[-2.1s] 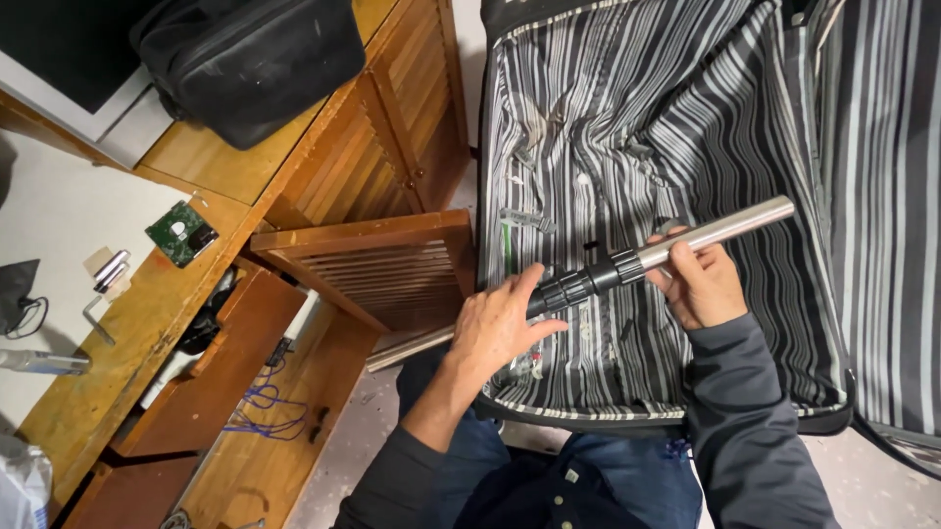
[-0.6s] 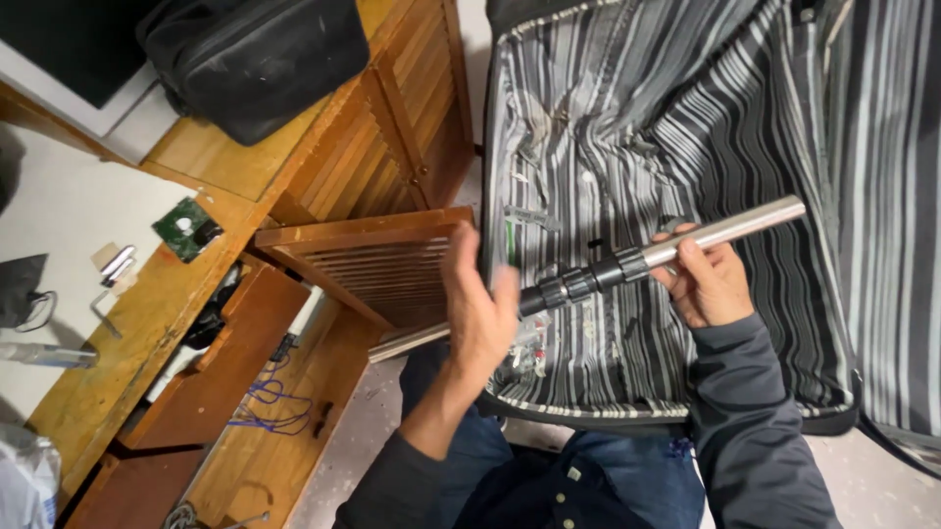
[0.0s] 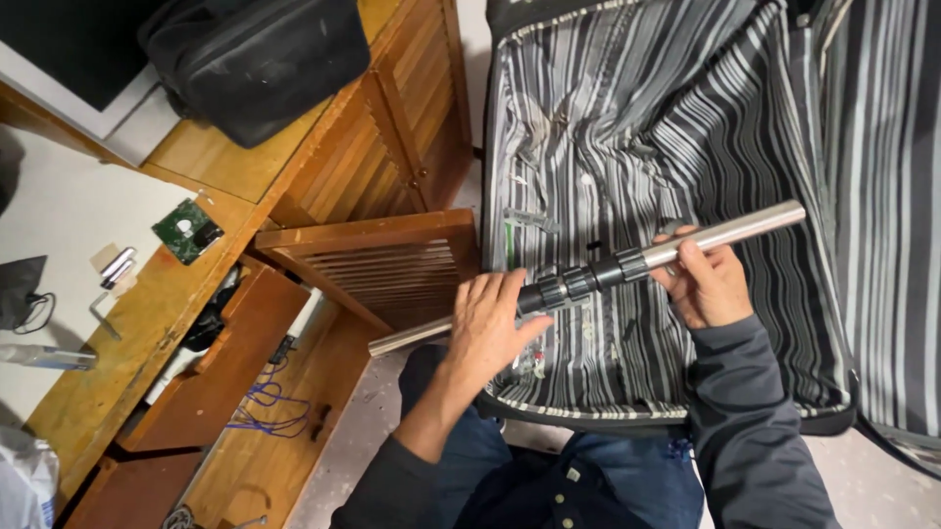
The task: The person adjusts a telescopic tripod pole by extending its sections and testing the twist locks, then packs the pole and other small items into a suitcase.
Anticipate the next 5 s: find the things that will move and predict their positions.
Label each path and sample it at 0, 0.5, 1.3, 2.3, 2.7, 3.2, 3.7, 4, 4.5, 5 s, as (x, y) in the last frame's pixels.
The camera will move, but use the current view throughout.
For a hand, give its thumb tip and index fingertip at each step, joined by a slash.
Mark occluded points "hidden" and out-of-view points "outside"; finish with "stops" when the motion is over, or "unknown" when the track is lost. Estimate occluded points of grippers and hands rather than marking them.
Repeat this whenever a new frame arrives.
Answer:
silver telescopic pole with black twist locks: (588, 279) (592, 276) (587, 282) (589, 273) (592, 271) (597, 274) (591, 295) (590, 305) stops
left hand: (548, 326)/(523, 274) (543, 313)/(522, 287) (576, 325)/(544, 242) (558, 304)/(511, 229) (562, 299)/(509, 222) (536, 307)/(537, 264) (561, 322)/(544, 304) (574, 343)/(554, 283) (556, 332)/(549, 294) (577, 349)/(563, 295)
right hand: (683, 242)/(677, 232) (685, 248)/(679, 223) (674, 245)/(673, 231) (683, 240)/(683, 229) (686, 239)/(685, 229) (692, 243)/(691, 235) (733, 237)/(704, 260) (722, 239)/(700, 265) (731, 240)/(708, 265) (729, 239)/(710, 264)

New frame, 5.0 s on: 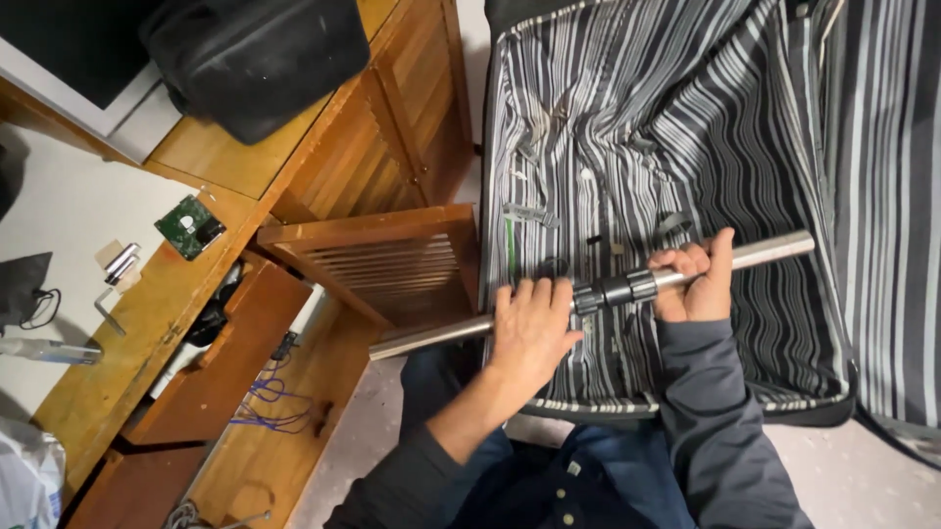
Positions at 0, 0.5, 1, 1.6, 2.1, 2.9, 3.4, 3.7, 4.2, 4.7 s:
silver telescopic pole with black twist locks: (593, 297) (593, 299) (595, 298) (594, 301) (594, 303) (592, 307) (592, 309) (592, 308) (592, 308) (594, 316)
left hand: (577, 340)/(564, 287) (576, 330)/(561, 288) (579, 331)/(567, 289) (559, 334)/(552, 293) (584, 341)/(565, 304) (582, 356)/(552, 287) (572, 360)/(552, 309) (571, 346)/(548, 323) (568, 340)/(550, 315) (581, 357)/(554, 341)

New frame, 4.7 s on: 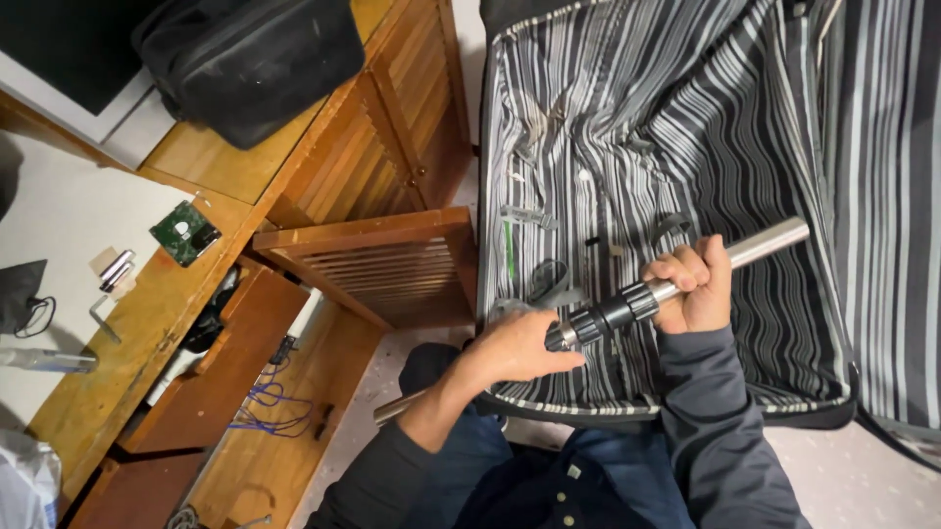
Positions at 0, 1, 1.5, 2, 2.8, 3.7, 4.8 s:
left hand: (583, 361)/(555, 345) (563, 343)/(541, 322) (560, 350)/(545, 329) (545, 343)/(525, 323) (541, 334)/(537, 316) (542, 345)/(539, 327) (542, 337)/(532, 309)
right hand: (717, 238)/(711, 258) (734, 219)/(712, 231) (680, 232)/(666, 244) (728, 238)/(697, 241) (587, 332)/(582, 300) (573, 352)/(567, 328) (572, 314)/(561, 289)

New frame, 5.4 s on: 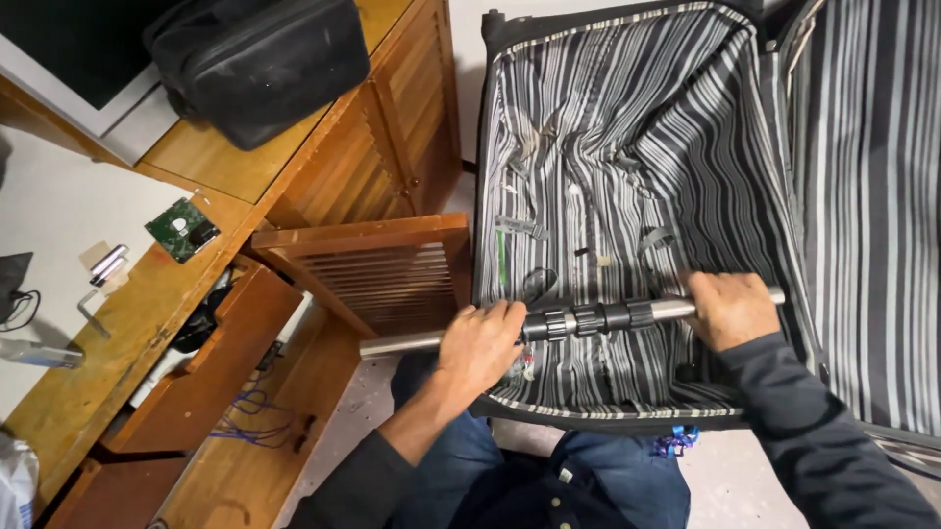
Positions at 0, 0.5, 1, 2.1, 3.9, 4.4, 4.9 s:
silver telescopic pole with black twist locks: (579, 320) (568, 317) (559, 338) outside hidden hidden hidden
small clear plastic bag: (519, 363) (519, 363) (519, 363) (519, 363) (519, 363) (503, 312) (532, 275)
left hand: (520, 352)/(513, 323) (510, 339)/(501, 313) (473, 370)/(449, 353) outside unknown
right hand: (690, 312)/(692, 285) (678, 301)/(675, 296) (666, 304)/(680, 307) (503, 299)/(494, 269) (584, 366)/(586, 347) (519, 330)/(517, 313) (566, 295)/(570, 299)

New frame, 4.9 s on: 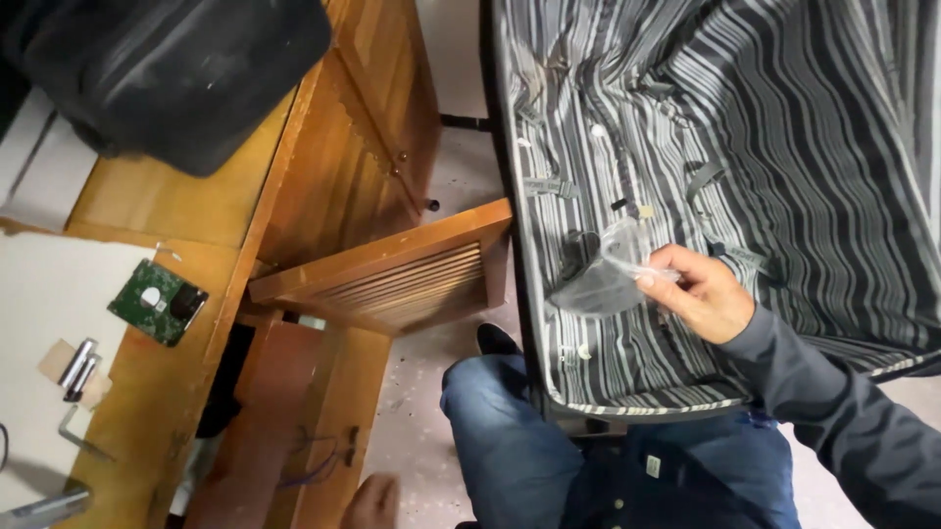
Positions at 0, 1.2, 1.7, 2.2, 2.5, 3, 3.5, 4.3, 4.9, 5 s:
small clear plastic bag: (606, 275) (618, 424) (621, 427) (622, 410) (623, 408) (625, 400) (640, 398) (644, 422) (664, 451) (661, 449)
gray fabric strap: (576, 250) (576, 250) (576, 250) (576, 250) (576, 250) (576, 250) (576, 250) (576, 250) (612, 287) (617, 288)
left hand: (403, 476)/(405, 472) (601, 446)/(596, 453) (603, 453)/(600, 450) (594, 446)/(603, 419) (596, 443)/(597, 415) (596, 421)/(593, 407) (613, 388)/(615, 386) (625, 474)/(634, 469) (675, 526)/(665, 519) (673, 525)/(665, 518)
right hand: (641, 284)/(644, 287) (644, 311)/(660, 303) (636, 301)/(652, 296) (647, 296)/(655, 287) (632, 318)/(635, 296) (635, 307)/(648, 301) (641, 408)/(655, 399) (640, 307)/(629, 288) (602, 275)/(601, 274) (605, 273)/(606, 270)

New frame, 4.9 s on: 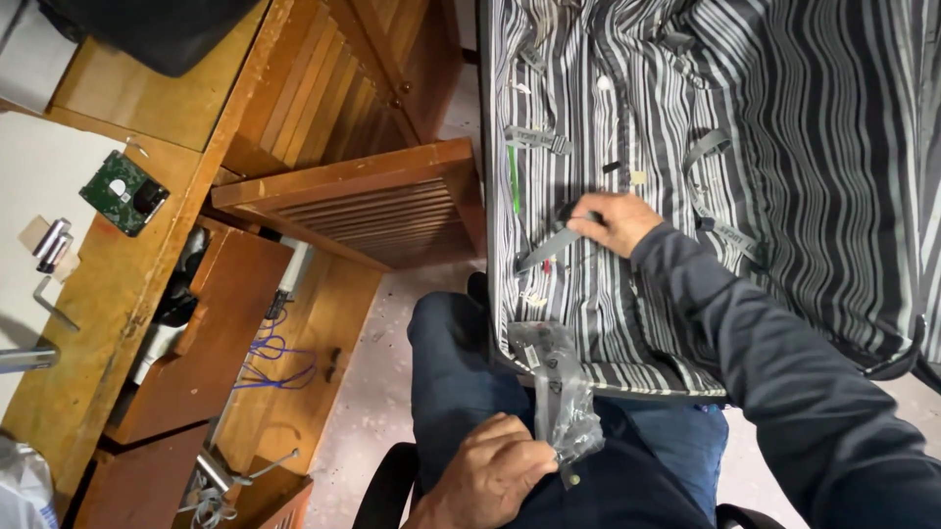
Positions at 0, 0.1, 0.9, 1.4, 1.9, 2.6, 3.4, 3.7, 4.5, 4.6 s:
small clear plastic bag: (559, 394) (557, 391) (556, 393) (554, 392) (556, 385) (558, 382) (552, 367) (552, 345) (557, 355) (556, 354)
thin green plastic stick: (513, 178) (513, 178) (513, 178) (513, 178) (513, 178) (534, 211) (566, 254) (650, 327) hidden hidden
gray fabric strap: (562, 237) (561, 236) (570, 192) stops
left hand: (552, 460)/(548, 453) (549, 458)/(548, 453) (552, 458)/(550, 450) (548, 450)/(541, 448) (544, 444)/(542, 441) (540, 439)/(539, 435) (525, 385)/(532, 393) (521, 333)/(526, 340) (525, 370)/(523, 375) (533, 377)/(525, 386)
right hand: (570, 228)/(572, 228) (572, 226)/(576, 224) (550, 301)/(552, 263) (576, 277)/(549, 264) (534, 230)/(518, 207) (562, 233)/(550, 222) (608, 273)/(593, 262) (683, 324)/(674, 314) (658, 280)/(647, 262) (671, 243)/(662, 230)

